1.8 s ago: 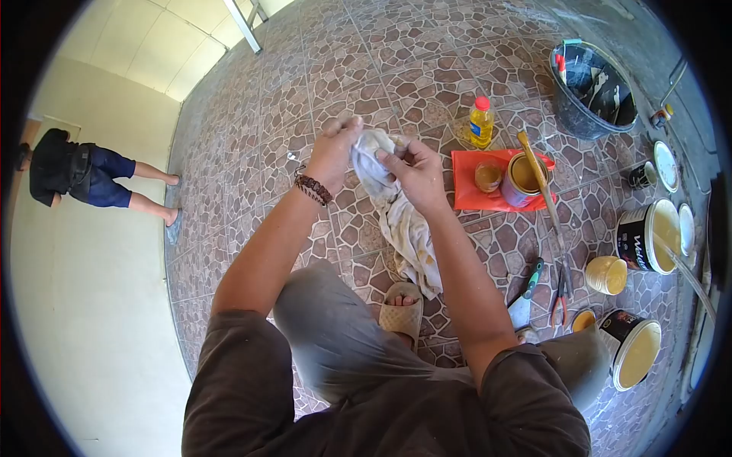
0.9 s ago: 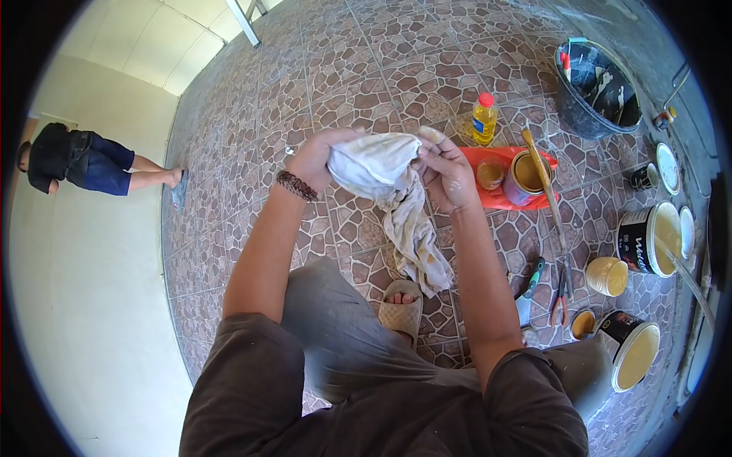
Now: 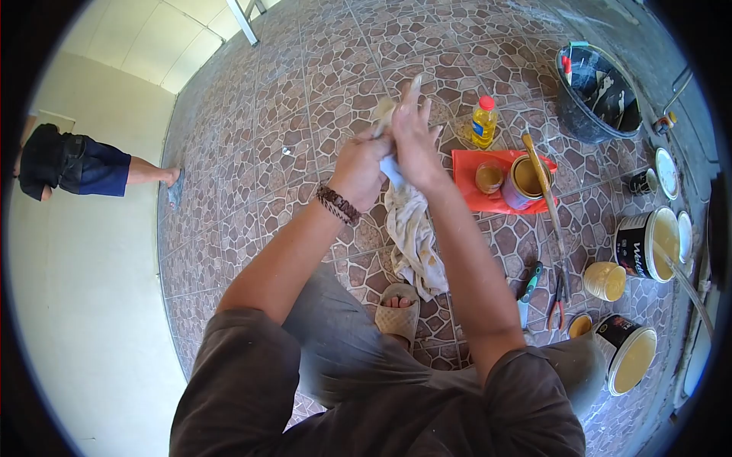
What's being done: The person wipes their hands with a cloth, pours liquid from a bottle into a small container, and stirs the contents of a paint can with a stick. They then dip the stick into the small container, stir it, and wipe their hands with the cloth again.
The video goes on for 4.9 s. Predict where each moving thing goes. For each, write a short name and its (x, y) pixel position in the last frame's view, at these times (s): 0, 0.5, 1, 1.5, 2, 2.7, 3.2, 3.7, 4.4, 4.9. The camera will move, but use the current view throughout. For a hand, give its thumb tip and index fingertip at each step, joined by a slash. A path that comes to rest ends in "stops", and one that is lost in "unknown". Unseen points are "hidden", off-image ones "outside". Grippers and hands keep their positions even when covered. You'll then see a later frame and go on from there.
stained white cloth: (409, 217) (404, 190) (399, 187) (417, 180) (421, 231) (415, 184) (411, 205) (402, 196) (400, 201) (393, 197)
left hand: (388, 132)/(402, 126) (364, 129)/(374, 103) (352, 112)/(372, 112) (354, 116)/(371, 111) (395, 131)/(408, 125) (338, 106)/(340, 113) (370, 152)/(376, 136) (347, 152)/(342, 114) (361, 154)/(356, 159) (348, 163)/(355, 159)
right hand: (389, 113)/(415, 88) (405, 135)/(410, 114) (399, 129)/(403, 106) (327, 159)/(366, 115) (400, 112)/(430, 114) (422, 123)/(413, 122) (429, 121)/(404, 117) (479, 118)/(405, 105) (467, 114)/(402, 103) (470, 110)/(406, 99)

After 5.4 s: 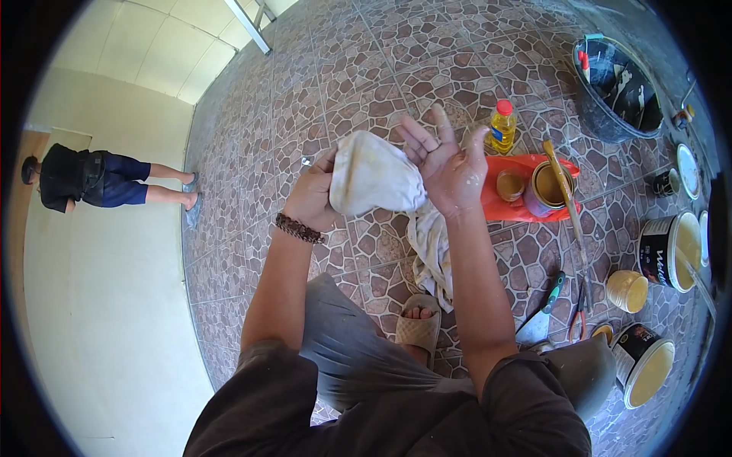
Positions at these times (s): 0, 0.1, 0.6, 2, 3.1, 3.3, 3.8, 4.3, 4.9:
stained white cloth: (403, 197) (399, 187) (434, 204) (432, 205) (429, 202) (360, 160) (421, 182) (412, 238) (421, 180)
left hand: (352, 159)/(365, 145) (355, 156)/(364, 137) (362, 122)/(380, 138) (379, 135)/(395, 135) (335, 124)/(365, 139) (318, 120)/(357, 127) (387, 145)/(389, 135) (375, 142)/(389, 134) (352, 140)/(373, 135)
right hand: (488, 127)/(428, 109) (497, 129)/(434, 102) (347, 190)/(386, 133) (357, 196)/(399, 133) (412, 180)/(387, 128) (476, 153)/(393, 127) (381, 140)/(373, 126) (377, 132)/(375, 126) (370, 148)/(372, 138)

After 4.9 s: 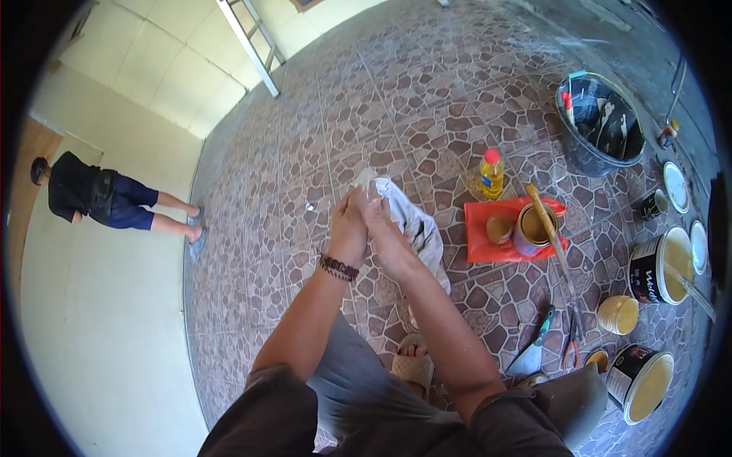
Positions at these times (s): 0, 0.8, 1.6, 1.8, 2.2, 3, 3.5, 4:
stained white cloth: (413, 226) (421, 242) (369, 228) (384, 215) (407, 254) (422, 255) (417, 257) (408, 256)
left hand: (354, 191)/(372, 187) (359, 191)/(382, 187) (355, 211)/(358, 185) (352, 201)/(358, 190) (327, 200)/(339, 204) (357, 211)/(368, 211) (325, 206)/(336, 201) (350, 218)/(360, 206)
right hand: (369, 199)/(372, 189) (369, 208)/(384, 200) (449, 195)/(377, 190) (384, 214)/(340, 226) (326, 247)/(343, 215) (390, 205)/(372, 260) (333, 249)/(333, 241) (387, 400)/(401, 373)

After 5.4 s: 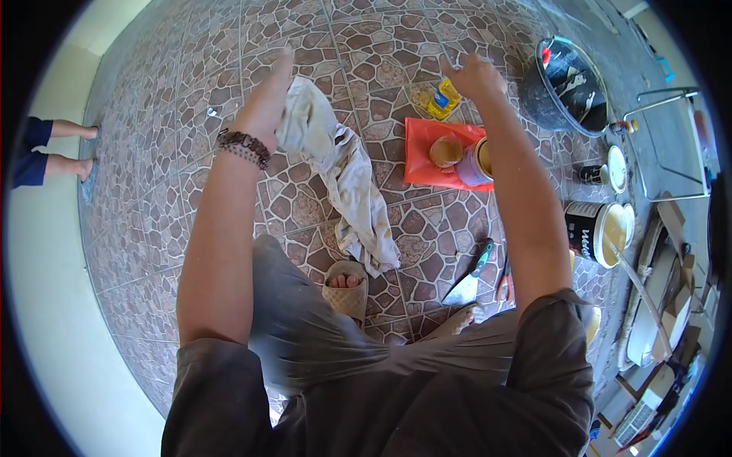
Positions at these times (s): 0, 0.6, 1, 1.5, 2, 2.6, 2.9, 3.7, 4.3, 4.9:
stained white cloth: (341, 169) (341, 192) (346, 193) (348, 191) (356, 200) (360, 206) (360, 208) (357, 209) (361, 208) (378, 206)
yellow liquid bottle with red cap: (446, 98) (441, 52) (437, 36) (438, 26) (448, 24) (459, 23) (455, 21) (444, 19) (461, 25) (573, 127)
left hand: (293, 68)/(307, 80) (340, 105)/(334, 108) (354, 109)/(342, 112) (352, 104)/(341, 106) (376, 112)/(363, 108) (376, 109)/(364, 106) (375, 112)/(363, 107) (376, 121)/(365, 118) (379, 123)/(362, 117) (391, 128)/(377, 119)
right hand: (448, 66)/(470, 67) (479, 25)/(476, 20) outside outside outside outside outside outside outside (592, 107)/(596, 117)

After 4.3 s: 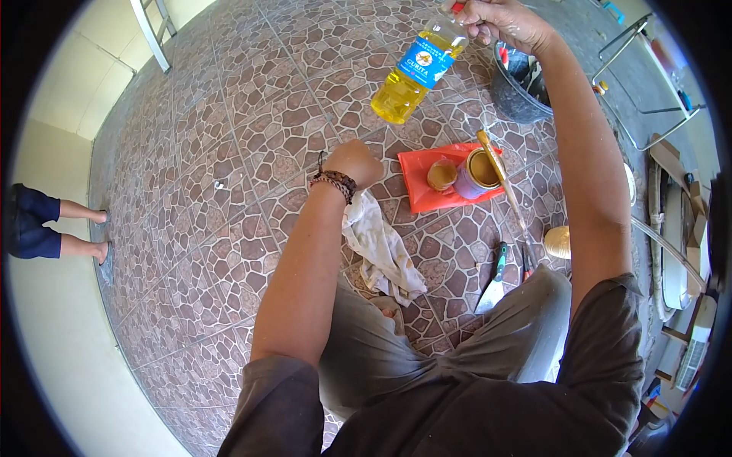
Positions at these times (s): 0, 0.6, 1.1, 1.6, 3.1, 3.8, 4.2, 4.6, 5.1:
stained white cloth: (380, 246) (379, 238) (373, 223) (381, 223) (351, 229) (370, 237) stops
yellow liquid bottle with red cap: (421, 65) (542, 115) (542, 172) stops
left hand: (377, 167)/(361, 165) (387, 169)/(373, 164) (365, 125)/(355, 127) (368, 117)/(378, 129) (321, 153)/(310, 173) (343, 152)/(334, 153) (325, 161)/(317, 163) (337, 160)/(330, 160) (320, 161)/(313, 167)
right hand: (460, 11)/(447, 10) (555, 91)/(562, 98) (551, 165)/(554, 154) (458, 139)/(452, 131) (368, 184)/(370, 191) (412, 209)/(417, 214) (449, 316)/(457, 303) (457, 226)/(450, 239) (451, 227)/(446, 237)

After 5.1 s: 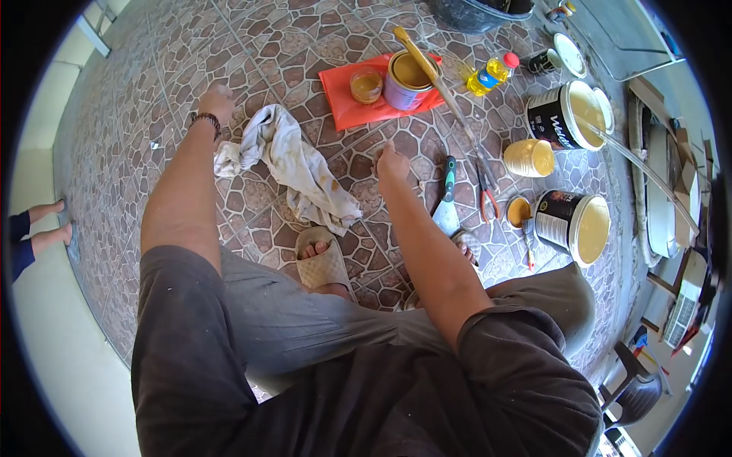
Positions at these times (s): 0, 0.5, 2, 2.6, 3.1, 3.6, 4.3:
paint-tipped wooden stirring stick: (440, 86) (440, 86) (417, 7) (407, 15) (404, 10) (400, 9) (385, 15)
left hand: (229, 93)/(226, 101) (249, 99)/(244, 100) (381, 103)/(347, 81) (382, 99)/(351, 77) (378, 98)/(352, 77) stops
right hand: (384, 142)/(379, 153) (472, 128)/(451, 125) (389, 15)/(393, 14) (374, 30)/(381, 25) (367, 32)/(371, 24) (361, 43)/(365, 37) (352, 47)/(359, 42)

